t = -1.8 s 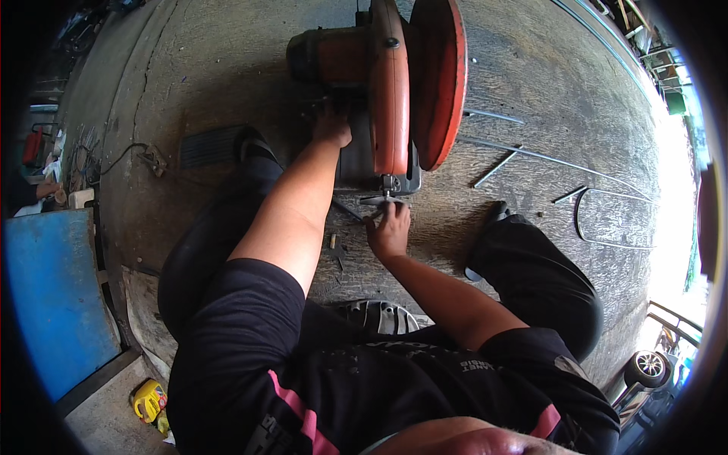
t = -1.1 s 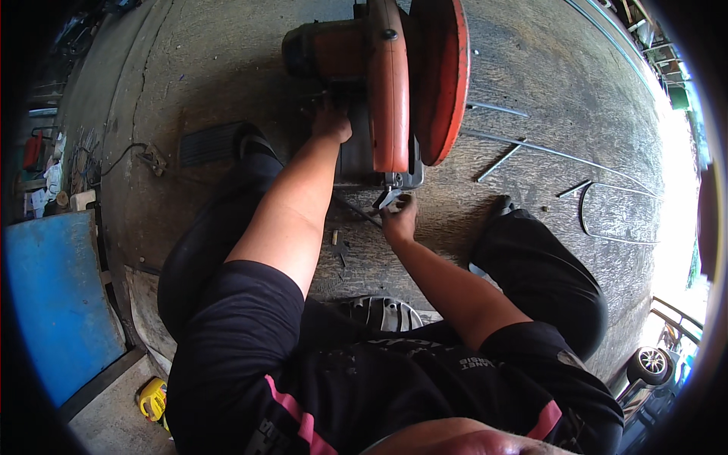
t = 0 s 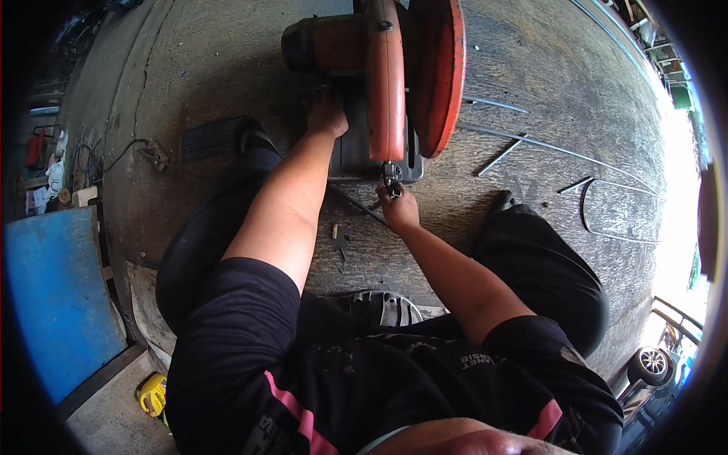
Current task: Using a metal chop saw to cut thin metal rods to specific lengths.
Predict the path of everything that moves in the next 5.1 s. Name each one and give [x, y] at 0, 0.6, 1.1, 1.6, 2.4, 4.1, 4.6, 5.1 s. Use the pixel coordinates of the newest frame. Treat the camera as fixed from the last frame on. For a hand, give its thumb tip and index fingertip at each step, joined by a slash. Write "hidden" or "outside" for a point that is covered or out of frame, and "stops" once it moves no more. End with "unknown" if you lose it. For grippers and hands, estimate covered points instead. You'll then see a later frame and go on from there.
orange metal chop saw: [387, 75] [387, 75] [387, 75] [387, 75] [389, 75] [392, 53] [404, 23] [405, 49]
left hand: [339, 112]/[338, 86] [370, 179]/[364, 183] [383, 179]/[394, 173] [370, 180]/[376, 177] [382, 30]/[386, 42] [429, 38]/[411, 42] outside [442, 21]/[432, 20]
right hand: [380, 187]/[390, 189] [388, 179]/[403, 185] [404, 177]/[406, 181] [405, 176]/[403, 179] [490, 77]/[502, 98] [438, 9]/outside outside [437, 3]/outside

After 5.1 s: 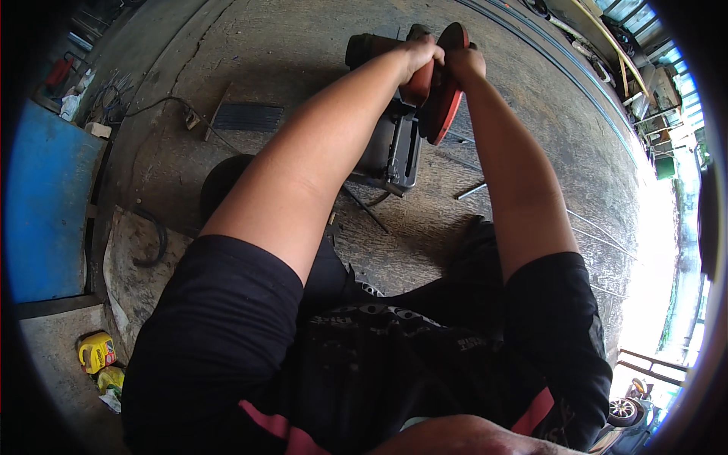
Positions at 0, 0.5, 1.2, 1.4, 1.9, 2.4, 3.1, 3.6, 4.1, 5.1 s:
orange metal chop saw: [419, 82] [410, 89] [408, 90] [407, 89] [410, 90] [405, 91] [407, 91] [407, 95] [401, 100] [425, 63]
left hand: [447, 62]/[441, 62] [430, 93]/[424, 97] [422, 109]/[418, 116] [419, 110]/[414, 115] [418, 111]/[415, 116] [417, 112]/[414, 114] [417, 116]/[413, 117] [417, 125]/[411, 122] [410, 131]/[404, 125] [450, 3]/[434, 8]
right hand: [446, 55]/[463, 52] [444, 72]/[460, 64] [440, 86]/[460, 74] [437, 87]/[460, 74] [439, 89]/[459, 77] [435, 88]/[457, 76] [437, 92]/[460, 79] [434, 100]/[456, 87] [430, 105]/[455, 91] [457, 29]/[460, 23]

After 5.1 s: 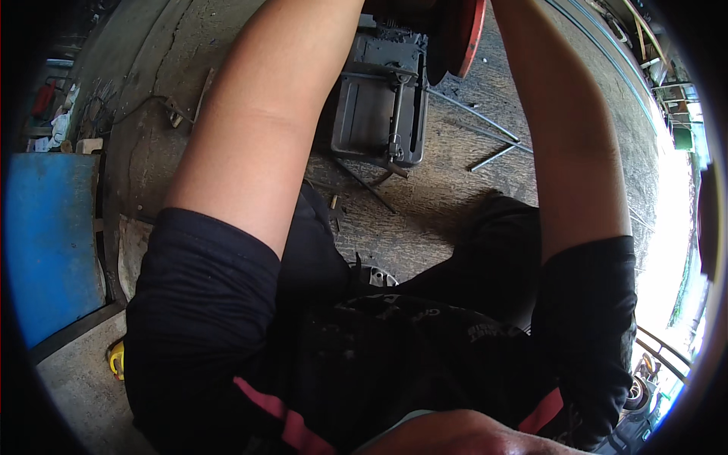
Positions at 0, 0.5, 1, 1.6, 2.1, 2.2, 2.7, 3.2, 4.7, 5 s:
orange metal chop saw: [423, 25] [418, 46] [431, 27] [402, 24] stops
metal vise crank handle: [392, 168] [392, 168] [392, 168] [392, 168] [385, 168] [393, 166] [401, 167] [407, 166] [389, 167] [391, 165]
right hand: outside outside outside [473, 135]/[474, 133] [394, 168]/[401, 175] [404, 163]/[406, 171] [406, 184]/[405, 170] [405, 175]/[403, 170] [394, 163]/[404, 170] [381, 168]/[393, 169]

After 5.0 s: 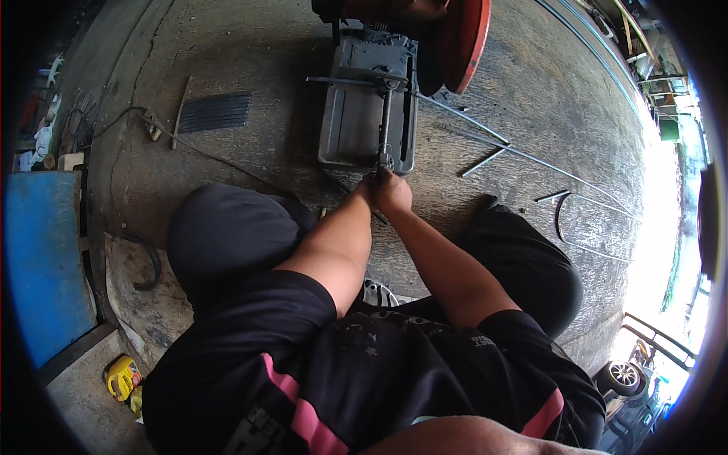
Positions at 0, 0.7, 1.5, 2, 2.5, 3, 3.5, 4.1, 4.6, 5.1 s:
left hand: [381, 171]/[389, 175] [338, 187]/[350, 192] [402, 223]/[397, 209] [386, 232]/[375, 244] [377, 214]/[368, 195] [383, 207]/[394, 173] [374, 205]/[369, 166] [392, 205]/[391, 183] [392, 210]/[398, 180] [381, 229]/[384, 220]
right hand: [370, 178]/[382, 179] [404, 190]/[411, 195] [421, 199]/[428, 201] [413, 197]/[419, 196] [410, 199]/[411, 199] [418, 204]/[415, 202] [410, 208]/[415, 206] [420, 206]/[418, 203] [415, 211]/[415, 208] [411, 210]/[409, 206]

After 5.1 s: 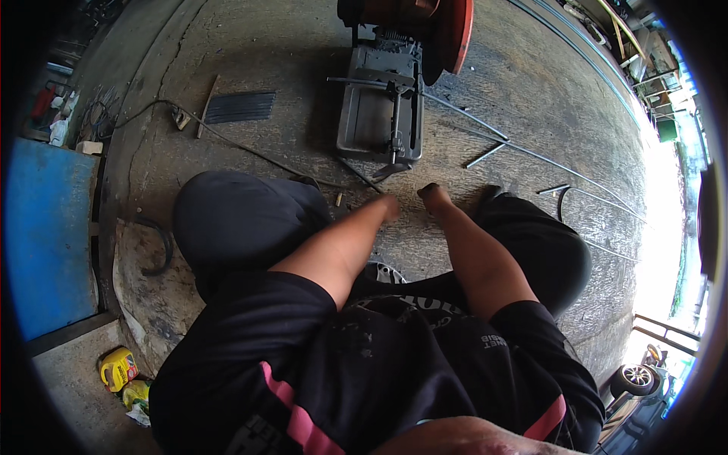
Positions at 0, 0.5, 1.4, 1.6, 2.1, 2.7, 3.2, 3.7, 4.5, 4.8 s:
short steel rod: [366, 82] [366, 82] [366, 82] [366, 82] [370, 85] [343, 85] [352, 40] [440, 30] [471, 44] [476, 44]
left hand: [396, 216]/[399, 210] [396, 219]/[386, 225] [395, 156]/[389, 166] [356, 117]/[353, 126] [349, 83]/[352, 93] [310, 77]/[317, 81] [348, 14]/[345, 21] [447, 1]/outside [479, 32]/[478, 28] [487, 25]/[479, 22]
right hand: [424, 199]/[422, 197] [424, 198]/[423, 196] [414, 175]/[414, 172] [380, 139]/[380, 137] [359, 104]/[360, 99] [345, 96]/[345, 102] [351, 71]/[360, 64] [438, 41]/[430, 40] [471, 58]/[460, 49] [478, 55]/[472, 47]

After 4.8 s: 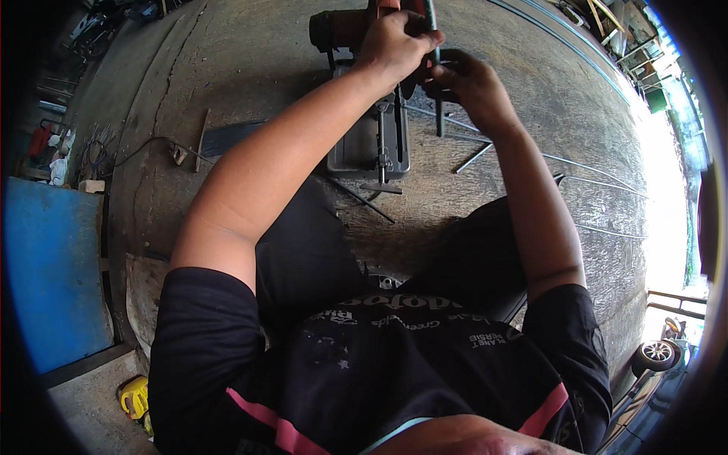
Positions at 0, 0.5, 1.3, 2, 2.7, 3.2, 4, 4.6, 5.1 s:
orange metal chop saw: [366, 36] [366, 36] [366, 36] [379, 41] [400, 61] [394, 61] stops
short steel rod: [437, 57] [458, 59] [463, 82] [440, 147] [435, 160] [434, 152] [434, 152] [427, 151] [427, 153]
left hand: [443, 36]/[436, 34] [467, 37]/[460, 36] [416, 22]/[413, 16] outside/[383, 2] [384, 37]/[379, 41] [384, 37]/[380, 41] [385, 38]/[380, 43] [376, 32]/[375, 34] [377, 30]/[376, 31]
right hand: [438, 68]/[433, 60] [461, 60]/[447, 56] [455, 75]/[437, 87] [433, 135]/[424, 146] [420, 149]/[411, 166] [418, 143]/[417, 159] [417, 142]/[415, 156] [411, 139]/[401, 147] [409, 142]/[401, 152]

